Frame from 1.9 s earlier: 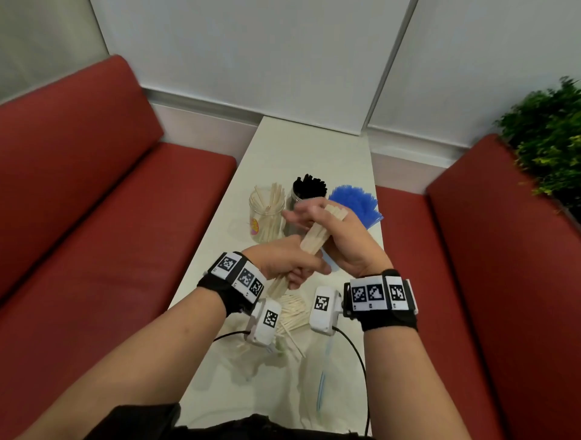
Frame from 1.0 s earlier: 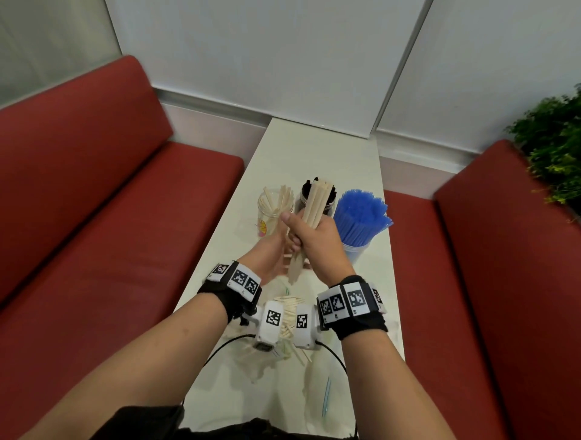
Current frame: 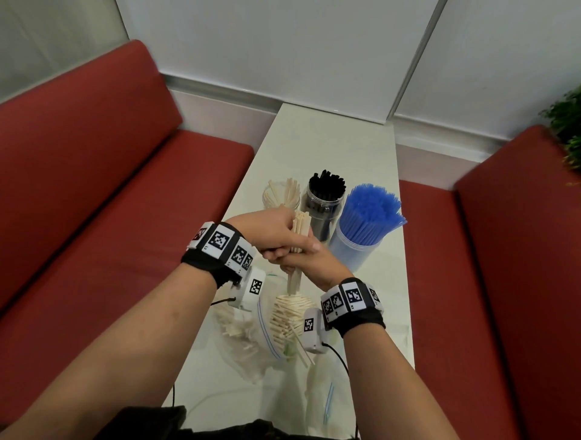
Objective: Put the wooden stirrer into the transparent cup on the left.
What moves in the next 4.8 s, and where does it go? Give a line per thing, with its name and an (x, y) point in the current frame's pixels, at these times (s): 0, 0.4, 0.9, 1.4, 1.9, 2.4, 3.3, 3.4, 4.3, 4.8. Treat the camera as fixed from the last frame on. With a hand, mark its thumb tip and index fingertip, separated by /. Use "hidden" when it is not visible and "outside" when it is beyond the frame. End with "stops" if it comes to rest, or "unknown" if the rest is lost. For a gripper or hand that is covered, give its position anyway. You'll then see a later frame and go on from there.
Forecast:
bundle of wooden stirrers: (297, 250) (293, 187) (282, 189) hidden hidden hidden hidden hidden hidden hidden
bundle of wooden stirrers: hidden hidden hidden hidden hidden (305, 264) (295, 209) (299, 189) (318, 214) (312, 220)
left hand: (322, 245)/(300, 255) (309, 171)/(299, 182) (295, 176)/(286, 185) (296, 193)/(274, 178) (290, 298)/(305, 272) (309, 279)/(297, 285) (318, 197)/(309, 211) (326, 179)/(312, 192) (353, 209)/(330, 225) (334, 230)/(327, 229)
right hand: (269, 257)/(274, 247) (290, 286)/(295, 274) (283, 306)/(287, 293) (296, 300)/(293, 295) (301, 290)/(302, 288) (315, 250)/(318, 257) (351, 187)/(331, 188) (347, 221)/(325, 221) (317, 223)/(303, 234) (317, 227)/(305, 236)

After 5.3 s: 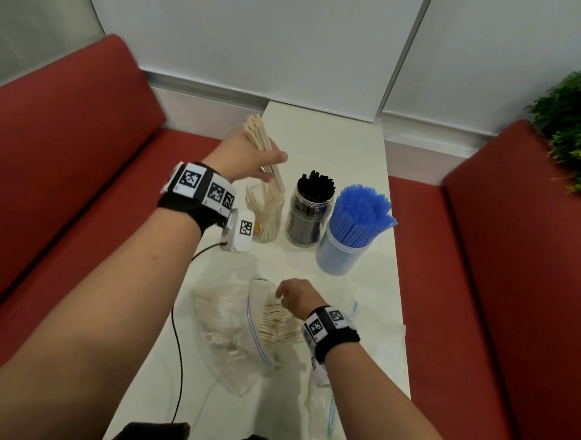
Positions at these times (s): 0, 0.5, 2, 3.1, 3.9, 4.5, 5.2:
bundle of wooden stirrers: (264, 152) (264, 187) hidden hidden hidden hidden hidden
bundle of wooden stirrers: hidden hidden hidden (290, 239) (294, 225) (292, 230) (266, 171)
left hand: (288, 157)/(277, 157) (278, 186)/(262, 185) (292, 288)/(293, 283) (311, 240)/(301, 245) (335, 212)/(303, 230) (310, 236)/(305, 237) (275, 168)/(271, 169)
right hand: (288, 297)/(279, 295) (285, 307)/(280, 302) (303, 285)/(315, 264) (309, 195)/(311, 170) (298, 234)/(281, 236) (310, 237)/(300, 247) (261, 324)/(266, 305)

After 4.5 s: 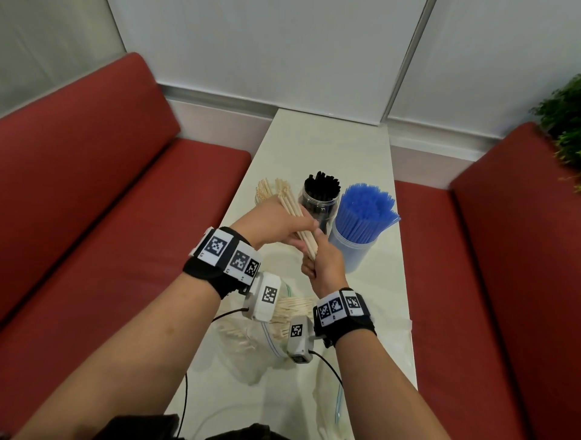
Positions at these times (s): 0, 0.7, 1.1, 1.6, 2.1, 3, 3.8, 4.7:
bundle of wooden stirrers: (299, 223) (274, 170) (268, 165) hidden hidden hidden hidden hidden
bundle of wooden stirrers: hidden hidden hidden hidden hidden (288, 292) (296, 228) (315, 224)
left hand: (315, 227)/(311, 227) (282, 168)/(279, 169) (276, 166)/(269, 167) (292, 171)/(284, 152) (298, 189)/(284, 169) (290, 297)/(282, 296) (322, 209)/(310, 228) (345, 221)/(325, 234)
right hand: (316, 232)/(306, 241) (270, 317)/(274, 300) (274, 310)/(275, 300) (288, 304)/(286, 299) (298, 301)/(297, 304) (305, 289)/(300, 290) (342, 215)/(321, 222) (317, 229)/(298, 226)

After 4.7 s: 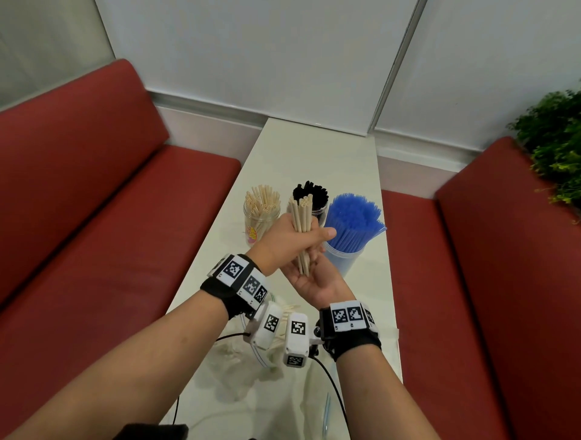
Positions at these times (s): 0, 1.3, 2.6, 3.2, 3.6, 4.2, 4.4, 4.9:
bundle of wooden stirrers: (302, 234) (258, 173) (254, 148) (259, 167) (266, 178) hidden hidden hidden
left hand: (332, 231)/(312, 244) (274, 178)/(266, 183) (269, 160)/(265, 169) (275, 177)/(263, 184) (283, 156)/(261, 148) (284, 164)/(274, 147) (288, 192)/(274, 176) (270, 208)/(273, 205)
right hand: (305, 238)/(286, 236) (271, 329)/(266, 318) (267, 327)/(263, 318) (264, 329)/(261, 318) (269, 319)/(263, 317) (270, 320)/(264, 318) (255, 339)/(262, 314) (263, 320)/(261, 316)

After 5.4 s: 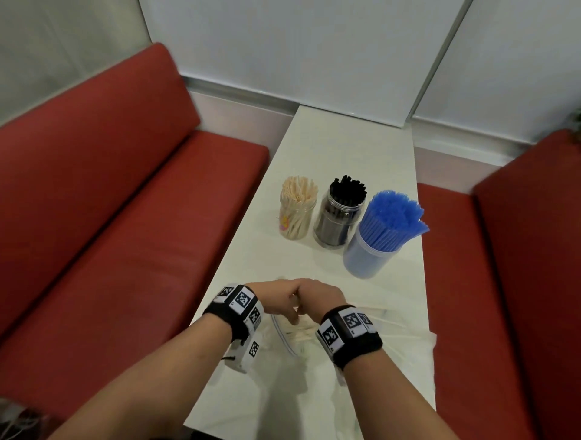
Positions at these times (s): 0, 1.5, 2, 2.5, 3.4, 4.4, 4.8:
bundle of wooden stirrers: hidden (320, 248) (307, 243) (337, 209) (319, 199) (299, 173) hidden
left hand: (294, 321)/(312, 290) (333, 256)/(320, 269) (336, 239)/(315, 247) (367, 214)/(339, 227) (334, 206)/(329, 212) (305, 177)/(301, 180) (327, 173)/(302, 149)
right hand: (302, 304)/(301, 299) (335, 200)/(334, 204) (319, 184)/(318, 171) (348, 216)/(322, 213) (335, 249)/(323, 265) (306, 316)/(299, 305) (305, 307)/(301, 306)

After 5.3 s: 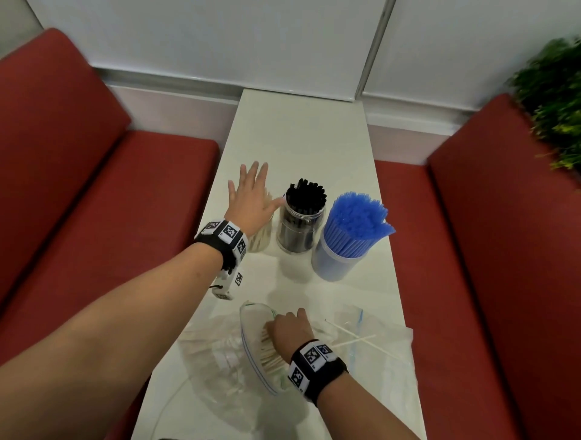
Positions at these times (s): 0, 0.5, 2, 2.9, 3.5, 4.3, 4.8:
bundle of wooden stirrers: hidden hidden (313, 259) (306, 285) (271, 267) (252, 228) (281, 228)
pair of wooden stirrers: (358, 338) (358, 338) hidden hidden (332, 270) hidden hidden
left hand: (283, 197)/(265, 166) (278, 267)/(290, 261) (351, 254)/(330, 274) (321, 296)/(306, 313) (299, 269)/(299, 282) (270, 230)/(281, 252) (303, 251)/(291, 259)
right hand: (283, 328)/(276, 328) (292, 325)/(288, 324) (324, 267)/(290, 279) (355, 343)/(337, 330) (336, 295)/(330, 300) (275, 307)/(277, 282) (307, 247)/(259, 254)

